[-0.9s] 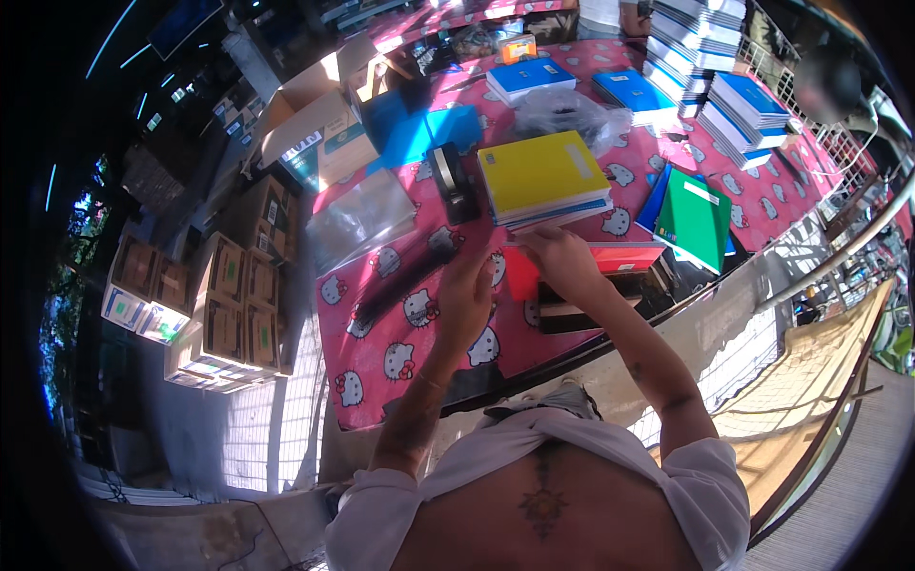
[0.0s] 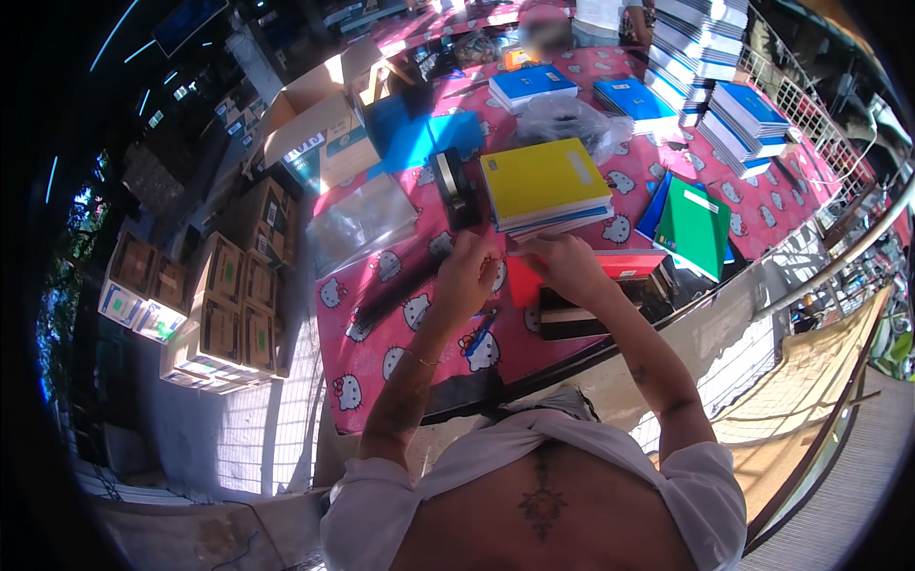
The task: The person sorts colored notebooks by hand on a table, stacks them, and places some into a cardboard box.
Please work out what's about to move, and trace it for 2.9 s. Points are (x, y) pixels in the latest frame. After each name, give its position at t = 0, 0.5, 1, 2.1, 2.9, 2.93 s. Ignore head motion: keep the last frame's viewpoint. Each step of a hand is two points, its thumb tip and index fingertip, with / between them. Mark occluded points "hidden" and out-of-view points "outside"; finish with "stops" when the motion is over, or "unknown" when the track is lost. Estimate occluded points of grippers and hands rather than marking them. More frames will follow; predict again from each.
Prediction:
thin spiral binding coil: hidden hidden hidden (566, 246) (562, 249) (547, 248)
left hand: (499, 258)/(496, 243) (509, 262)/(510, 243) (521, 263)/(517, 237) (558, 288)/(537, 242) (584, 311)/(570, 263) (584, 293)/(569, 245)
right hand: (528, 259)/(524, 249) (533, 262)/(527, 250) (554, 261)/(540, 249) (584, 256)/(569, 239) (622, 261)/(634, 202) (632, 264)/(646, 204)

